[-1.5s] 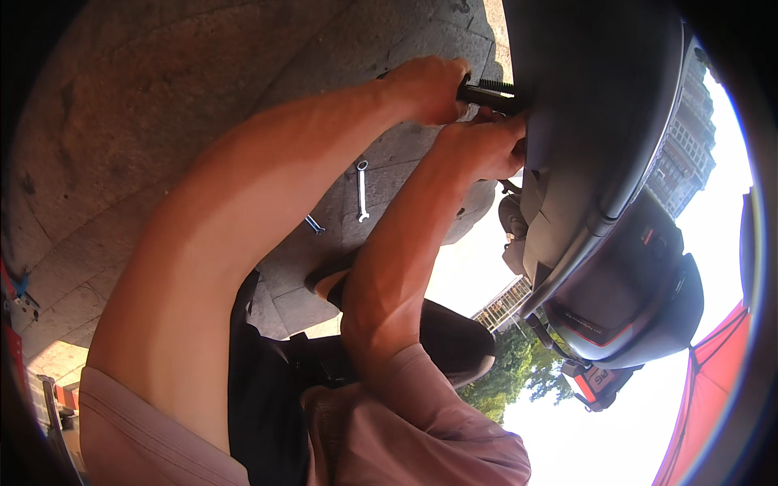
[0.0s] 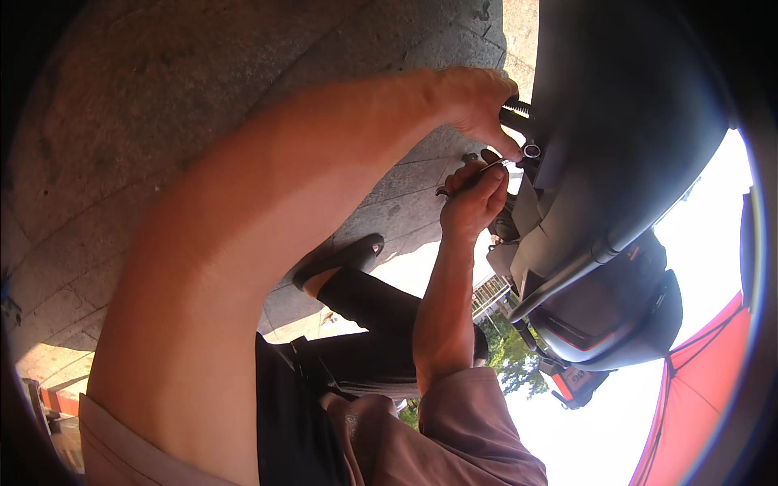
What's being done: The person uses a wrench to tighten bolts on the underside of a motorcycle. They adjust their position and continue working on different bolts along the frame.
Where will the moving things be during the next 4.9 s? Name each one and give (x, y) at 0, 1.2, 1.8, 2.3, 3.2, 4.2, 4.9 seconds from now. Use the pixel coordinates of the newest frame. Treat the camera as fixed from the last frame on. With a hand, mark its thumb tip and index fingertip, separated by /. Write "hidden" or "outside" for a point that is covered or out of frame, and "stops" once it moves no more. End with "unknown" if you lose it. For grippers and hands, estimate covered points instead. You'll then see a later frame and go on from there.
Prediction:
silver combination wrench: (486, 170) (477, 152) (474, 152) (486, 170) (489, 171) (474, 146) (472, 141)
left hand: (507, 152)/(498, 106) (524, 152)/(495, 106) (520, 150)/(494, 105) (520, 154)/(495, 108) (518, 154)/(497, 106) (523, 154)/(496, 106) (521, 148)/(498, 102)
right hand: (505, 168)/(480, 152) (504, 148)/(481, 139) (501, 145)/(478, 133) (504, 160)/(484, 154) (503, 161)/(482, 152) (503, 144)/(478, 132) (498, 138)/(480, 119)

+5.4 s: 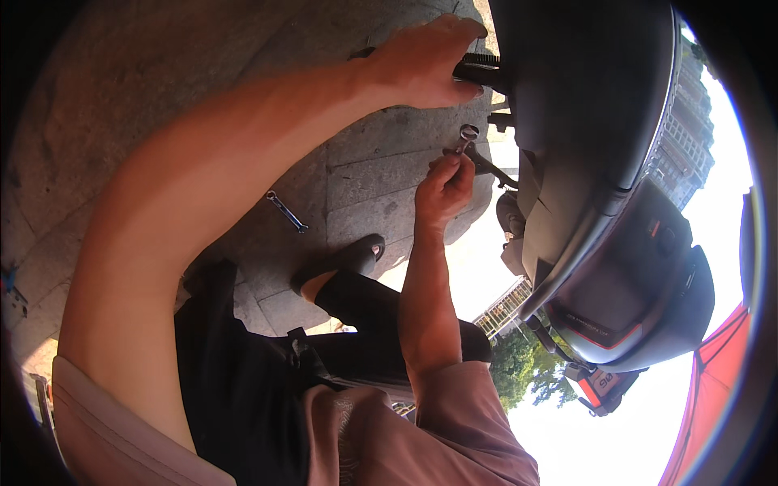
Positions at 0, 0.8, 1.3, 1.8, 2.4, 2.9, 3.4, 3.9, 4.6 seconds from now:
silver combination wrench: (457, 153) (374, 158) (376, 154) (449, 105) (492, 144) (445, 112) (496, 149) (446, 114) (468, 142)
left hand: (476, 89)/(477, 47) (489, 72)/(481, 64) (476, 52)/(469, 43) (485, 99)/(482, 50) (505, 126)/(475, 74) (500, 124)/(472, 76) (502, 126)/(474, 78) (499, 121)/(470, 79) (507, 129)/(476, 83)
right hand: (451, 157)/(447, 153) (372, 160)/(370, 164) (376, 155)/(372, 157) (446, 110)/(433, 104) (496, 129)/(482, 128) (475, 107)/(457, 94) (505, 139)/(493, 136) (478, 116)/(451, 111) (489, 137)/(471, 134)

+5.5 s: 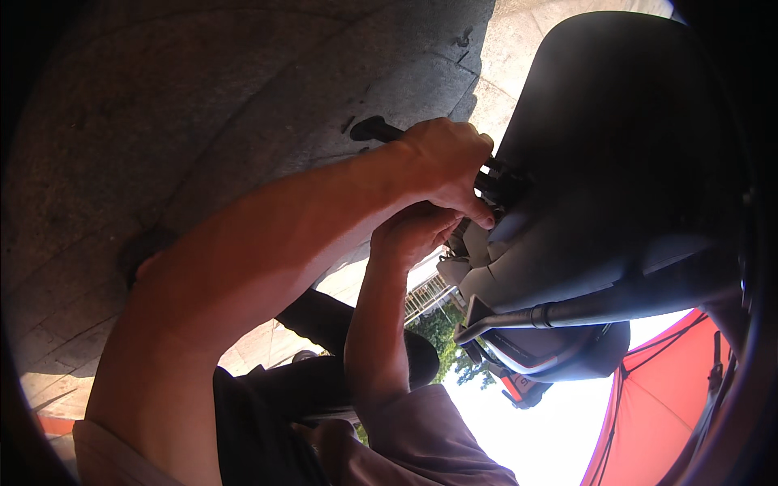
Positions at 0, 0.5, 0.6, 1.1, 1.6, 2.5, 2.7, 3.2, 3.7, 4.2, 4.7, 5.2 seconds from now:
silver combination wrench: (440, 208) (436, 205) (434, 210) (436, 202) (454, 221) (436, 203) (466, 228) (430, 191) (434, 219) (372, 203) (328, 193) (413, 190)
left hand: (479, 220)/(464, 160) (475, 214)/(466, 160) (474, 217)/(465, 163) (469, 206)/(465, 159) (468, 211)/(462, 159) (466, 207)/(461, 156) (466, 207)/(461, 155) (466, 204)/(461, 156) (461, 194)/(467, 149) (502, 196)/(481, 209) (493, 180)/(484, 192) (490, 170)/(476, 182)
right hand: (459, 206)/(450, 186) (461, 210)/(447, 171) (460, 226)/(448, 186) (461, 197)/(443, 159) (472, 222)/(446, 220) (463, 204)/(435, 197) (479, 223)/(457, 218) (464, 196)/(437, 179) (438, 219)/(416, 215) (317, 203)/(322, 196) (325, 196)/(325, 195) (414, 198)/(399, 183)

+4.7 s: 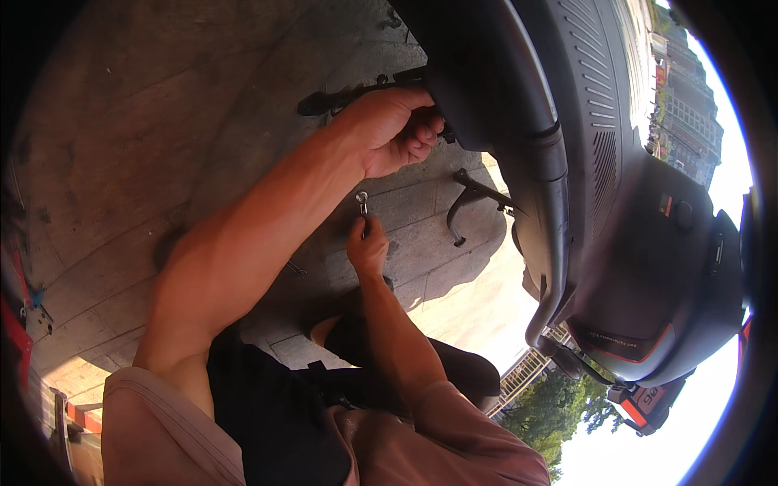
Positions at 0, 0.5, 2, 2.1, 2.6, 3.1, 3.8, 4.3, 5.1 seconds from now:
silver combination wrench: (365, 215) (407, 162) (394, 133) (393, 134) (438, 164) (407, 153) (410, 154) (446, 167) (445, 163)
left hand: (442, 92)/(442, 109) (430, 84)/(434, 107) (439, 127)/(424, 92) (439, 127)/(423, 93) (446, 136)/(419, 97) (444, 132)/(419, 101) (437, 135)/(424, 101) (437, 134)/(421, 100) (444, 134)/(420, 97)
right hand: (361, 218)/(363, 219) (408, 167)/(392, 161) (419, 125)/(395, 127) (418, 126)/(395, 127) (449, 154)/(432, 159) (425, 134)/(417, 114) (435, 144)/(405, 133) (454, 149)/(435, 161) (457, 146)/(441, 158)

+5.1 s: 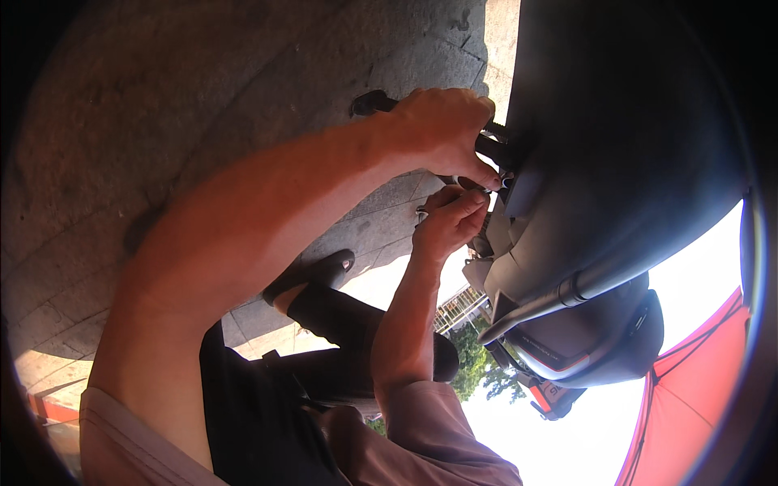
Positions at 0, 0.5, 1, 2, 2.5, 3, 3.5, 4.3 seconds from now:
silver combination wrench: (466, 194) (454, 190) (443, 176) (461, 196) (490, 204) (442, 179) (495, 209) (442, 167)
right hand: (485, 188)/(460, 184) (479, 190)/(449, 184) (475, 173)/(456, 142) (482, 194)/(451, 191) (496, 197)/(473, 202) (480, 178)/(441, 174) (497, 202)/(474, 207) (483, 172)/(437, 160)

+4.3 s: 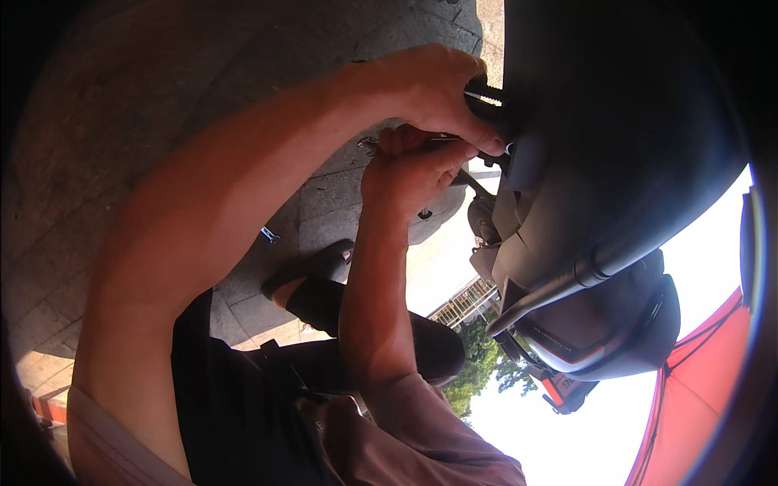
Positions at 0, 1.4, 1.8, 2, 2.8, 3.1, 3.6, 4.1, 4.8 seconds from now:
silver combination wrench: (435, 140) (446, 149) (453, 157) (495, 181) (448, 155) (488, 184) (443, 146) (486, 185) (462, 180)
left hand: (483, 147)/(465, 99) (480, 145)/(467, 100) (479, 147)/(466, 98) (482, 154)/(466, 102) (482, 149)/(464, 95) (487, 155)/(464, 96) (487, 150)/(463, 101) (485, 155)/(465, 98) (512, 97)/(494, 106)
right hand: (481, 142)/(430, 132) (488, 148)/(456, 109) (482, 152)/(441, 142) (505, 172)/(475, 188) (486, 146)/(440, 152) (499, 176)/(466, 190) (482, 147)/(447, 118) (499, 175)/(468, 192) (496, 173)/(446, 181)

